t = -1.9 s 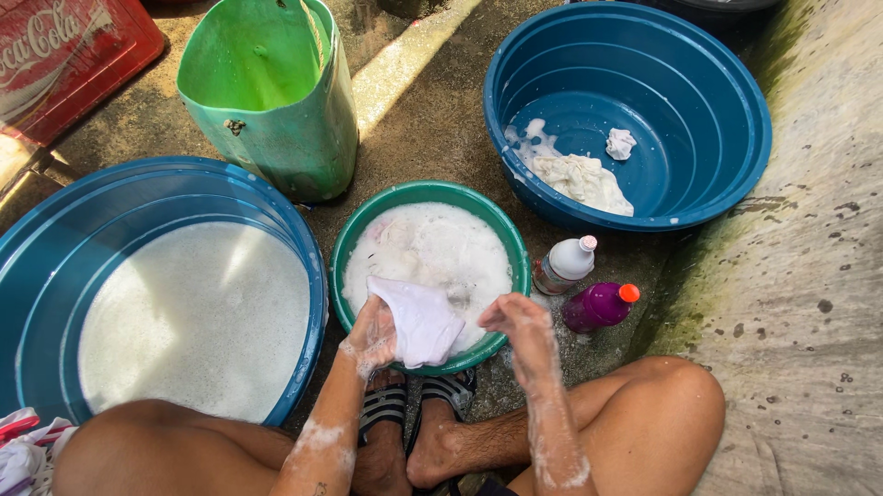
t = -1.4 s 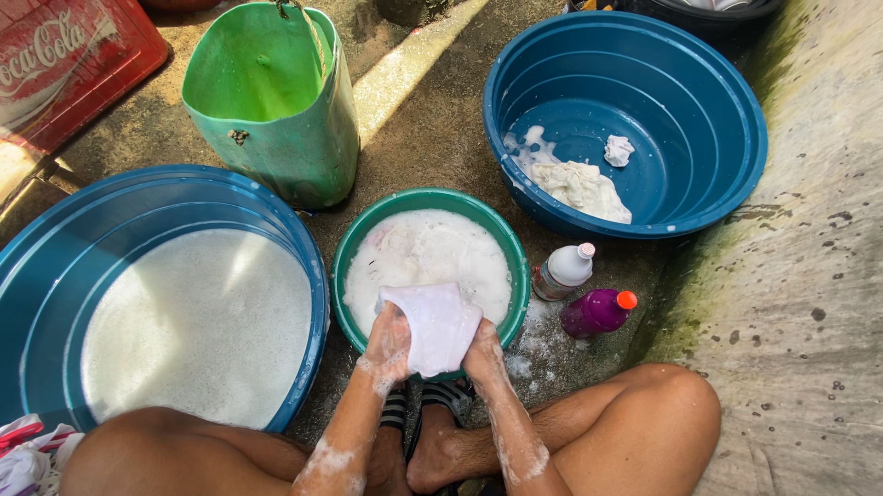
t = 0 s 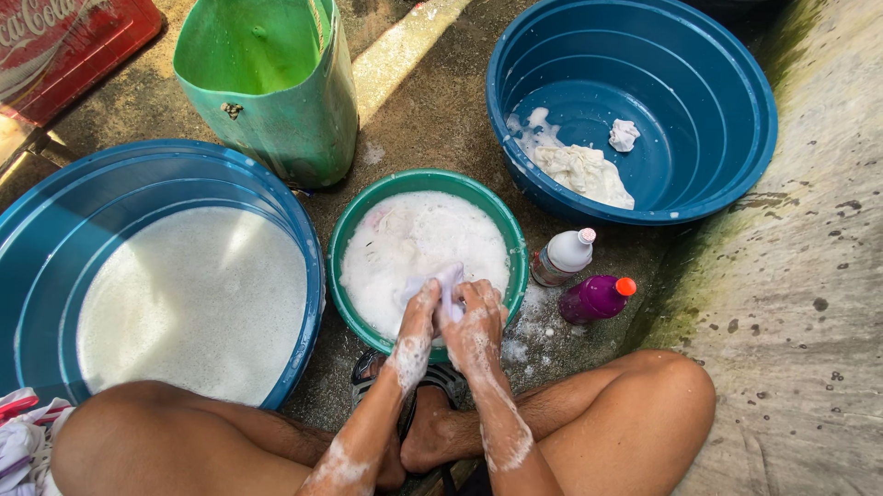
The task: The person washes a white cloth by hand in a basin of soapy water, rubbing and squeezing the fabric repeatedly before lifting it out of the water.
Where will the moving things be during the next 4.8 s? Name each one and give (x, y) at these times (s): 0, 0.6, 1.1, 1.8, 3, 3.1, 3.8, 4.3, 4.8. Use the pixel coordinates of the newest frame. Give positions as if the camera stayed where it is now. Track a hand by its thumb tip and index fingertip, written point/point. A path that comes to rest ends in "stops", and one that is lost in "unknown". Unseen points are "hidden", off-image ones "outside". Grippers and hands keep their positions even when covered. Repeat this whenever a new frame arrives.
small white cloth: (446, 293) (428, 292) (422, 313) (410, 293) (425, 301) (433, 299) (435, 313) (452, 306) (423, 317)
left hand: (434, 283)/(455, 279) (417, 248)/(444, 249) (433, 270)/(455, 269) (388, 252)/(415, 249) (420, 281)/(444, 286) (418, 274)/(443, 277) (435, 282)/(457, 288) (421, 273)/(446, 282) (418, 251)/(442, 261)
right hand: (445, 302)/(453, 299) (457, 307)/(475, 252) (427, 284)/(432, 290) (429, 322)/(431, 310) (450, 278)/(457, 272) (469, 276)/(477, 273) (447, 285)/(452, 285) (465, 296)/(486, 285) (454, 334)/(472, 303)

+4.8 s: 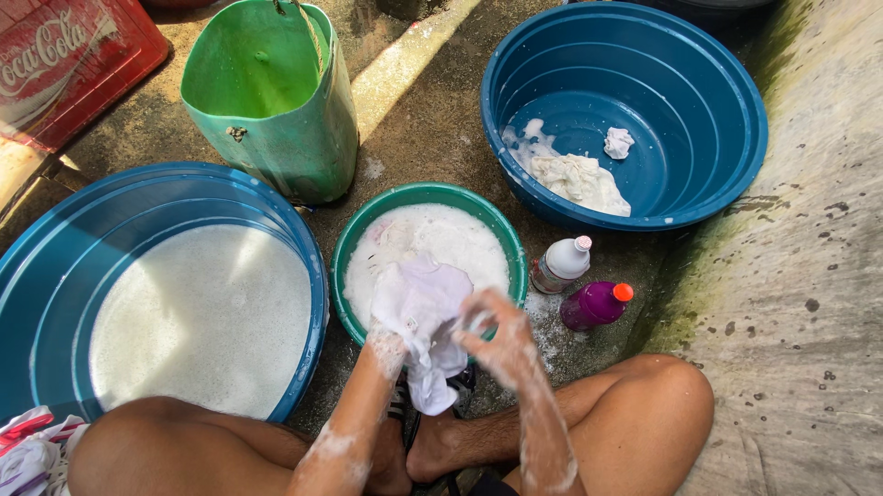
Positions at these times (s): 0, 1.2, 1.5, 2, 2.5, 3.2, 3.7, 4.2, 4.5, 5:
small white cloth: (424, 320) (445, 316) (458, 312) (446, 326) (464, 310) (410, 304) (437, 323) (423, 297) (402, 307) (420, 299)
left hand: (417, 254)/(442, 263) (463, 296)/(471, 308) (426, 291)/(442, 299) (439, 290)/(450, 294) (441, 295)/(467, 301) (394, 265)/(423, 265) (446, 303)/(460, 307) (431, 299)/(434, 302) (394, 275)/(416, 270) (343, 259)/(391, 250)
right hand: (453, 336)/(472, 305) (489, 289)/(472, 283) (520, 280)/(497, 281) (448, 295)/(453, 296) (459, 303)/(469, 302) (451, 310)/(449, 292) (449, 281)/(458, 275) (448, 333)/(454, 305) (405, 392)/(394, 386) (462, 311)/(449, 278)

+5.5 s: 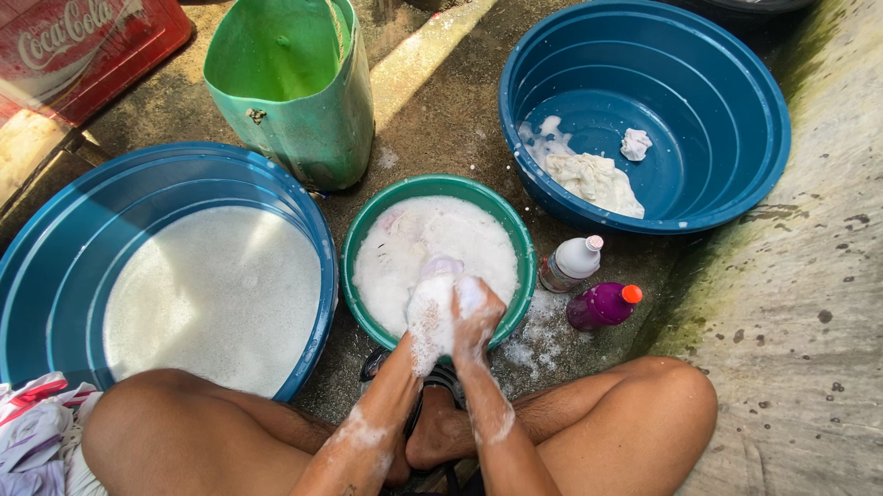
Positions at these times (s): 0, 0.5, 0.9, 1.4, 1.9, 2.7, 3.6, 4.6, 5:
small white cloth: (441, 289) (458, 292) (436, 294) (446, 299) (430, 292) (427, 297) (391, 288) (423, 291) (431, 291)
left hand: (427, 265)/(451, 266) (419, 258)/(442, 261) (424, 255)/(446, 257) (424, 260)/(440, 267) (435, 254)/(451, 253) (439, 262)/(456, 267) (404, 257)/(415, 246) (428, 271)/(441, 272) (461, 273)/(460, 279)
right hand: (454, 283)/(476, 271) (493, 272)/(489, 271) (438, 277)/(445, 271) (472, 265)/(485, 261) (408, 341)/(419, 354) (427, 290)/(429, 287) (427, 341)/(415, 326) (433, 277)/(442, 281) (460, 276)/(464, 268)

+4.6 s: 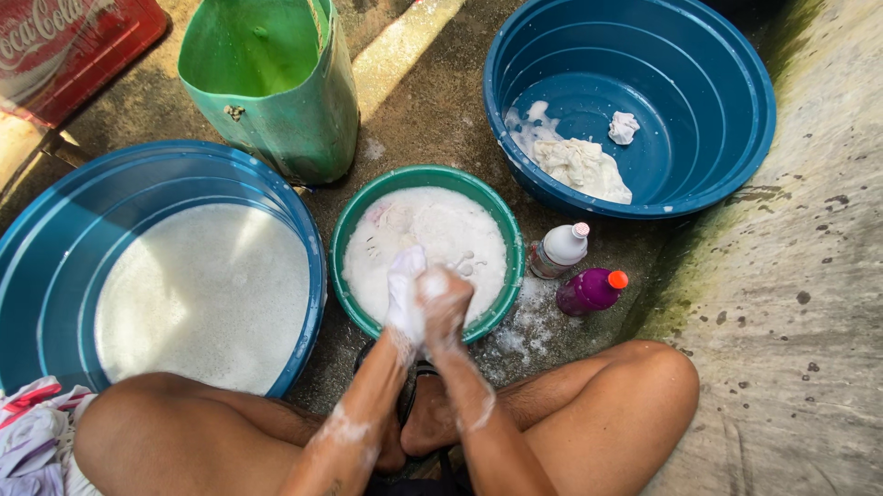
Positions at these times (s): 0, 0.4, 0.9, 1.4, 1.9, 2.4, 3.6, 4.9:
small white cloth: (411, 287) (419, 286) (440, 292) (430, 298) (426, 284) (385, 287) (398, 259) (419, 265)
left hand: (416, 266)/(428, 266) (448, 267)/(447, 274) (418, 262)/(449, 269) (412, 263)/(431, 281) (428, 260)/(444, 254) (377, 249)/(400, 242) (433, 238)/(420, 241) (411, 216)/(419, 210)
right hand: (421, 271)/(430, 276) (447, 271)/(452, 262) (461, 264)/(449, 264) (442, 263)/(448, 262) (416, 315)/(417, 322) (432, 283)/(431, 239) (449, 259)/(458, 256) (414, 294)/(444, 241)

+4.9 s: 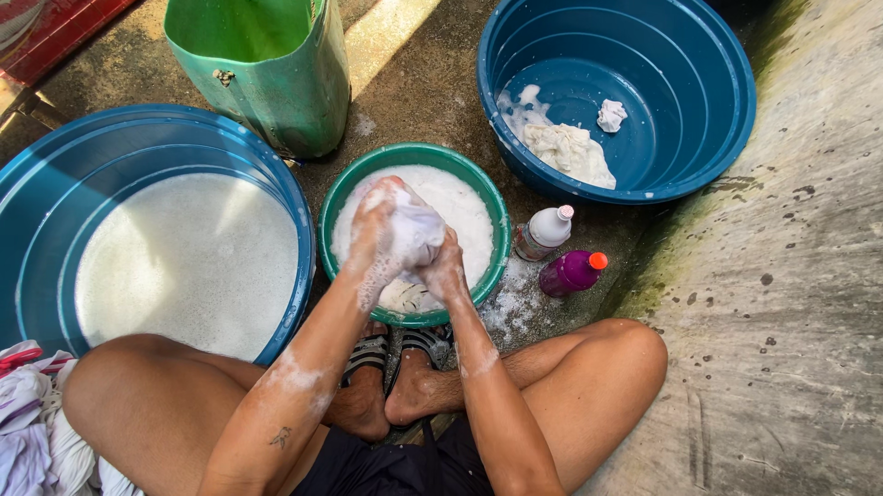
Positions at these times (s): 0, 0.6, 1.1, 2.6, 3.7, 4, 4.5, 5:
small white cloth: (411, 234) (409, 241) (418, 256) (594, 73) stops
white garment with black print: hidden hidden hidden (410, 256) (412, 203) (401, 222) (405, 255) (409, 241)
left hand: (403, 190)/(411, 186) (414, 211)/(419, 212) (419, 225)/(421, 225) (427, 309)/(414, 273) (363, 155)/(364, 155) (383, 182)/(383, 175) (415, 301)/(405, 289) (389, 267)/(384, 266)
right hand: (404, 270)/(434, 220) (435, 238)/(447, 231) (431, 228)/(414, 237) (470, 193)/(460, 196) (468, 190)/(464, 158) (417, 212)/(413, 201) (418, 231)/(427, 207) (440, 201)/(438, 202)

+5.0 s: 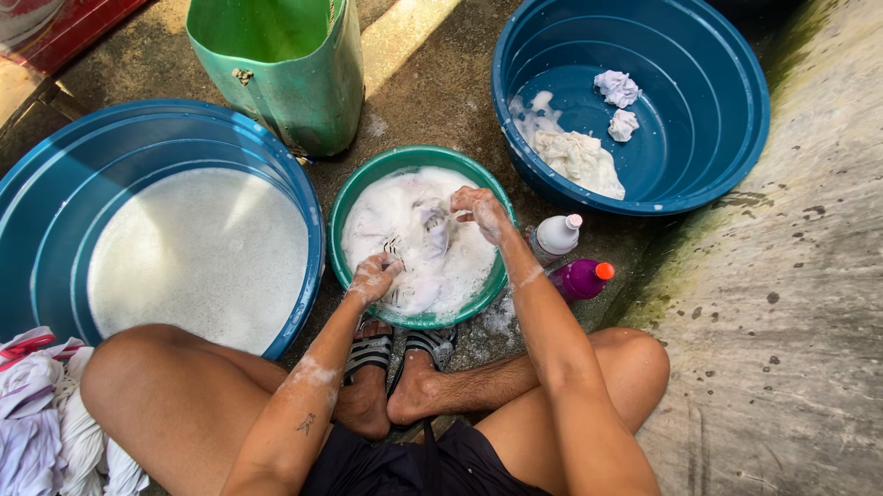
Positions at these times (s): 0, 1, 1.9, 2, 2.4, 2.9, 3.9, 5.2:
white garment with black print: (421, 241) (452, 246) (430, 256) (425, 261) (422, 257) (431, 240) (409, 242) (429, 264)
left hand: (400, 267)/(395, 266) (460, 259)/(460, 243) (427, 293)/(413, 290) (418, 297)/(406, 290) (416, 294)/(406, 282) (435, 219)/(428, 204) (418, 119)/(432, 149) (462, 238)/(468, 172)
right hand: (455, 203)/(452, 204) (483, 179)/(501, 180) (448, 220)/(450, 209) (460, 228)/(459, 216) (439, 221)/(445, 205) (451, 192)/(453, 184) (427, 234)/(432, 226) (458, 248)/(460, 231)

